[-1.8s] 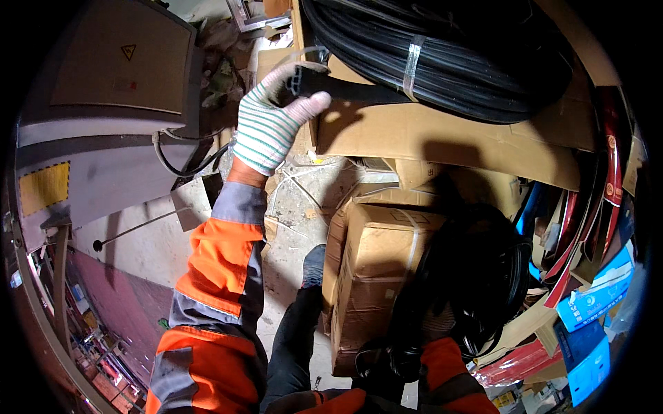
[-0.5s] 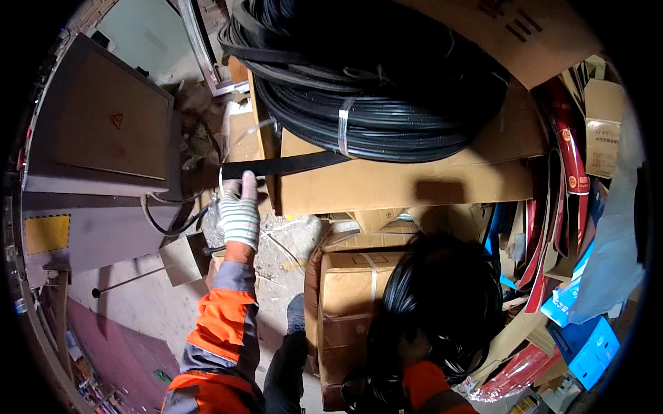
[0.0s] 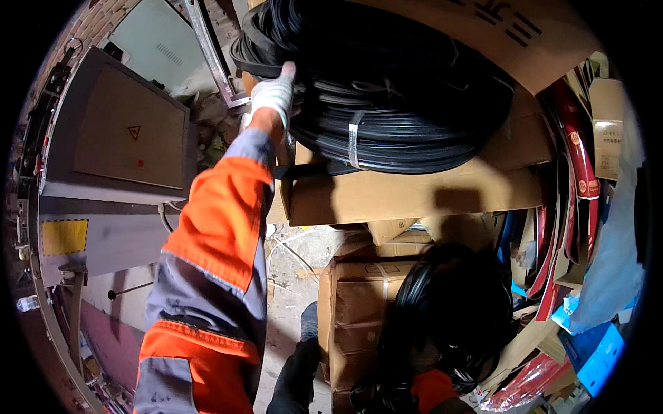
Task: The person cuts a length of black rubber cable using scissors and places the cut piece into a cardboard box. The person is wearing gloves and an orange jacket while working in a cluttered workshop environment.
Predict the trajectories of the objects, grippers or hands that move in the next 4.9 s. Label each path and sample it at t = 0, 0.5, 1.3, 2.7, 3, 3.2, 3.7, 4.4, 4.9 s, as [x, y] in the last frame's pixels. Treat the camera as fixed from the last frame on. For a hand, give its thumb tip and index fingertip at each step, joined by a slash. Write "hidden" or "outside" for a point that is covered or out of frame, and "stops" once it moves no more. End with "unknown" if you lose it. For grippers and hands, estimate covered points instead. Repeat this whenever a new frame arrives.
loose tangled black rubber cable: [448, 316] [450, 319] [451, 319] [449, 317] [454, 322] [450, 318] [447, 314] [447, 317] [441, 333]
left hand: [295, 65]/[289, 78] [288, 81]/[289, 86] [294, 87]/[295, 89] [352, 33]/[348, 52] [380, 40]/[375, 48] [356, 47]/[357, 51] [315, 226]/[315, 227] [345, 340]/[328, 330] [336, 330]/[309, 326]
right hand: [415, 338]/[419, 336] [417, 341]/[421, 338] [418, 340]/[425, 338] [413, 341]/[419, 339] [417, 342]/[426, 336] [412, 343]/[419, 340] [415, 338]/[419, 336] [418, 331]/[421, 329] [403, 348]/[411, 336]

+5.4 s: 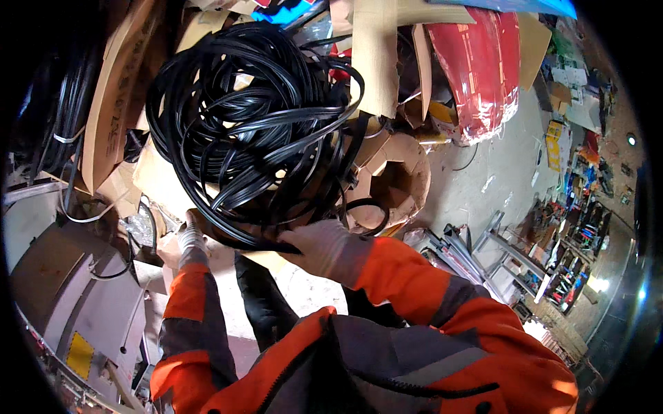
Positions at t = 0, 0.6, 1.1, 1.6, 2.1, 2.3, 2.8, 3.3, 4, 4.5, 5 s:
loose tangled black rubber cable: [249, 129] [258, 129] [263, 133] [254, 129] [250, 131] [247, 135] [241, 179] [248, 193] hidden hidden hidden
left hand: [184, 210]/[196, 221] [213, 227]/[214, 233] [228, 232]/[253, 233] [257, 234]/[272, 240] [265, 251]/[268, 240] [296, 269]/[294, 252] [250, 357]/[238, 337] [238, 378]/[226, 376] [214, 362]/[215, 360] unknown
right hand: [286, 256]/[289, 245] [340, 299]/[341, 293] [335, 305]/[336, 298] [341, 304]/[340, 289] [346, 290]/[337, 275] [343, 285]/[328, 266] [372, 240]/[364, 237] [456, 203]/[437, 194] unknown

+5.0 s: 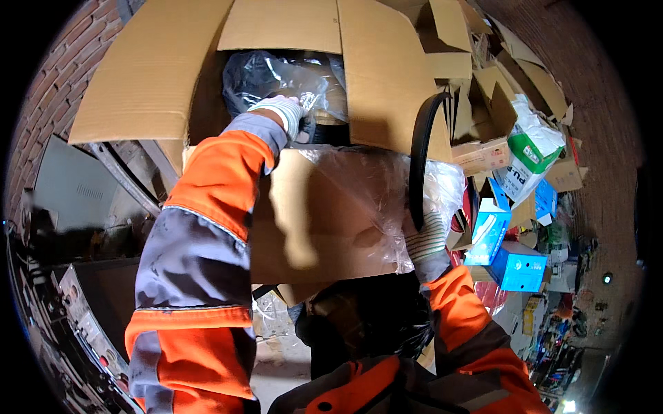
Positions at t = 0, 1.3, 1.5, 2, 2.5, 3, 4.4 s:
loose tangled black rubber cable: [417, 186] [415, 188] [414, 189] [415, 188] [415, 193] [415, 195] [406, 111]
large open cardboard box: [295, 135] [295, 135] [295, 135] [295, 135] [295, 135] [295, 135] [299, 168]
clear plastic liner bag: [337, 150] [325, 147] [328, 150] [329, 152] [320, 166] [320, 169] [334, 149]
left hand: [302, 137]/[300, 116] [321, 137]/[302, 125] [325, 138]/[307, 124] [334, 150]/[319, 139] [334, 163]/[309, 137] [337, 155]/[322, 151] [299, 143]/[292, 136]
right hand: [410, 209]/[419, 190] [405, 224]/[415, 198] [406, 223]/[416, 197] [405, 223]/[409, 203] [403, 225]/[406, 212] [404, 224]/[408, 214] [397, 140]/[403, 116]

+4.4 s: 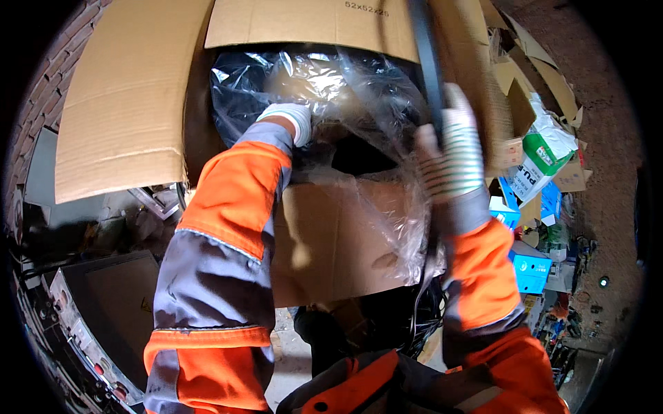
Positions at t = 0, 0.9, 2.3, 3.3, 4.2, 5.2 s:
loose tangled black rubber cable: [435, 103] [459, 112] [446, 114] [447, 93] [452, 113] [453, 115]
large open cardboard box: [311, 160] [328, 169] [339, 178] [322, 197] [338, 190] [342, 192]
clear plastic liner bag: [347, 140] [371, 150] [408, 145] [358, 190] [365, 191] [368, 187]
left hand: [308, 131]/[300, 123] [316, 130]/[309, 115] [367, 19]/[374, 33] [363, 107]/[353, 113] [277, 132]/[295, 122] [284, 147]/[272, 141]
right hand: [422, 136]/[432, 109] [458, 125]/[459, 103] [444, 122]/[446, 99] [450, 99]/[459, 82] [447, 111]/[460, 85] [447, 112]/[462, 86]

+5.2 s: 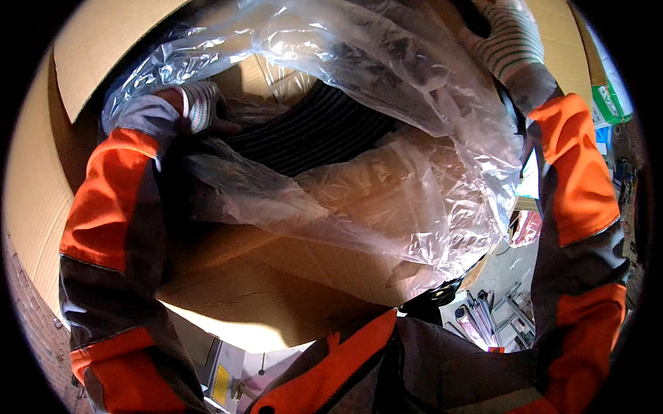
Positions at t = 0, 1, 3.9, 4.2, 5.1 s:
large open cardboard box: [311, 191] [305, 204] [260, 222] [267, 201] [301, 186]
clear plastic liner bag: [352, 166] [352, 166] [292, 200] [312, 178] [362, 153]
left hand: [234, 129]/[222, 121] [223, 128]/[217, 110] [134, 81]/[137, 65] unknown
right hand: [461, 16]/outside [452, 3]/outside [481, 16]/outside [470, 21]/outside [482, 29]/outside

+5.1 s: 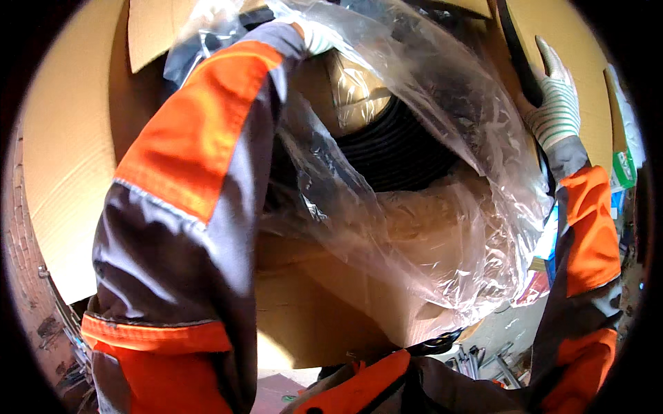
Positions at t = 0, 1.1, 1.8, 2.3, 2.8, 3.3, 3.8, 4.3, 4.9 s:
loose tangled black rubber cable: [526, 83] [538, 81] [525, 84] [531, 82] [520, 80] [516, 71] [510, 66] [483, 52] [454, 327]
large open cardboard box: [331, 207] [378, 204] [362, 214] [350, 211] [349, 196] [352, 179] [347, 162] [344, 137] [372, 204]
clear plastic liner bag: [399, 186] [439, 170] [421, 178] [410, 175] [429, 174] stops
left hand: [353, 61]/[349, 54] [365, 59]/[364, 63] [365, 48]/[371, 57] [358, 49]/[383, 63] [344, 90]/[373, 91] [341, 91]/[365, 106] [358, 95]/[363, 103] [368, 128]/[361, 116] [357, 118]/[343, 100]
right hand: [526, 85]/[526, 53] [533, 76]/[523, 38] [524, 80]/[520, 35] [528, 81]/[524, 41] [520, 82]/[519, 44] [517, 83]/[519, 44] [513, 82]/[511, 48] [503, 88]/[502, 65] [507, 88]/[509, 62]

